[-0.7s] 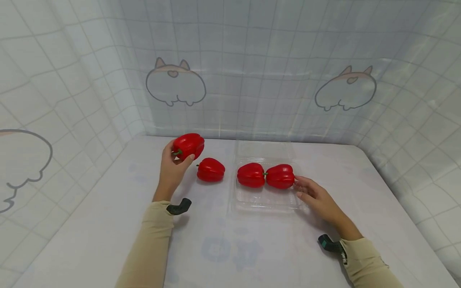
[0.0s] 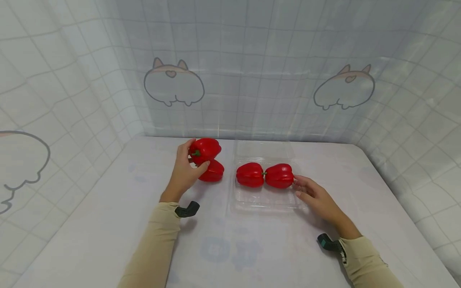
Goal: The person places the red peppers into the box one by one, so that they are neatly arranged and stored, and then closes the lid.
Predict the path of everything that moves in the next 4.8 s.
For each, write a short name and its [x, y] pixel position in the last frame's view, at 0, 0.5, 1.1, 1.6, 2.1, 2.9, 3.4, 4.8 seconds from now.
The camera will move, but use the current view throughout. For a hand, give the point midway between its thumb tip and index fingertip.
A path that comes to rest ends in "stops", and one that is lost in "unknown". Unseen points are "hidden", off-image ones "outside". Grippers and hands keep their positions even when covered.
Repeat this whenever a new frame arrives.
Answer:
red bell pepper: [205, 150] [215, 153] [226, 156] [232, 160] [243, 166] [263, 177] [267, 180] [277, 189]
left hand: [195, 153] [205, 154] [218, 157] [225, 161] [238, 166] [258, 177] [262, 181] [273, 189]

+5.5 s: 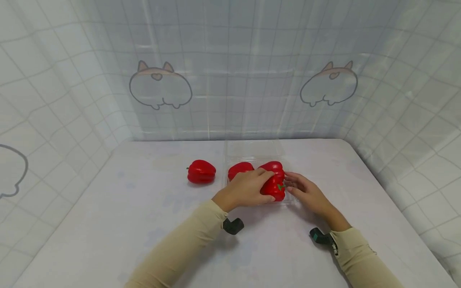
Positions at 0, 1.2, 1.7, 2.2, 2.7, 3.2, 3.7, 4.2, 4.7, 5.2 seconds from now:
left hand: [268, 189] [272, 192] [275, 190] [275, 190] [275, 190] [274, 189] [273, 188] [262, 185] [243, 176] [207, 156]

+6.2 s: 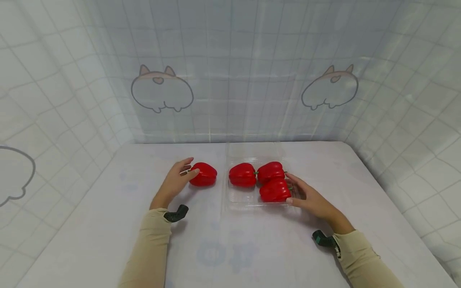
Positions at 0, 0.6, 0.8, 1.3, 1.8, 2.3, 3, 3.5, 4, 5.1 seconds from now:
red bell pepper: [203, 174] [202, 174] [201, 174] [199, 171] [196, 167] [202, 168] [206, 170] [207, 168] [207, 167] [215, 168]
left hand: [188, 165] [192, 171] [190, 171] [188, 166] [185, 160] [190, 161] [194, 163] [196, 164] [197, 162] [209, 163]

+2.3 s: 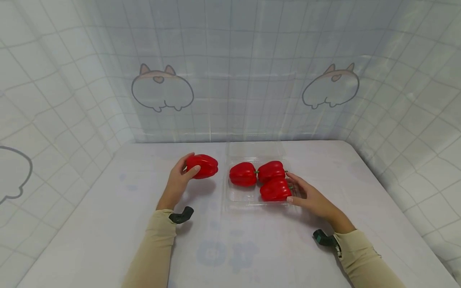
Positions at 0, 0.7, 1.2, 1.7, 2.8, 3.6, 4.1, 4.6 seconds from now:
red bell pepper: [202, 166] [206, 169] [207, 167] [208, 166] [216, 167] [223, 169] [226, 169] [229, 171]
left hand: [190, 160] [194, 162] [196, 163] [197, 161] [210, 162] [218, 163] [221, 164] [224, 166]

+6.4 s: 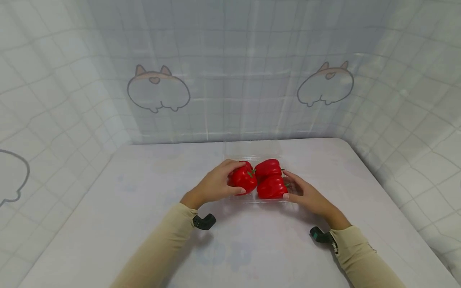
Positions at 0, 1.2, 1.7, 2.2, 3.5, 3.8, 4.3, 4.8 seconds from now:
left hand: [239, 179] [242, 186] [244, 188] [246, 188] [240, 178] [239, 180] [240, 187] [240, 187]

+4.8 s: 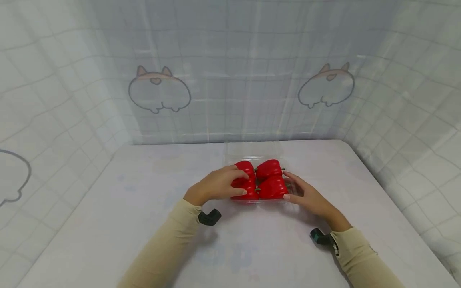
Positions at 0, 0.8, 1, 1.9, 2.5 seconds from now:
left hand: [240, 188] [217, 156] [216, 152] [222, 149] [219, 136]

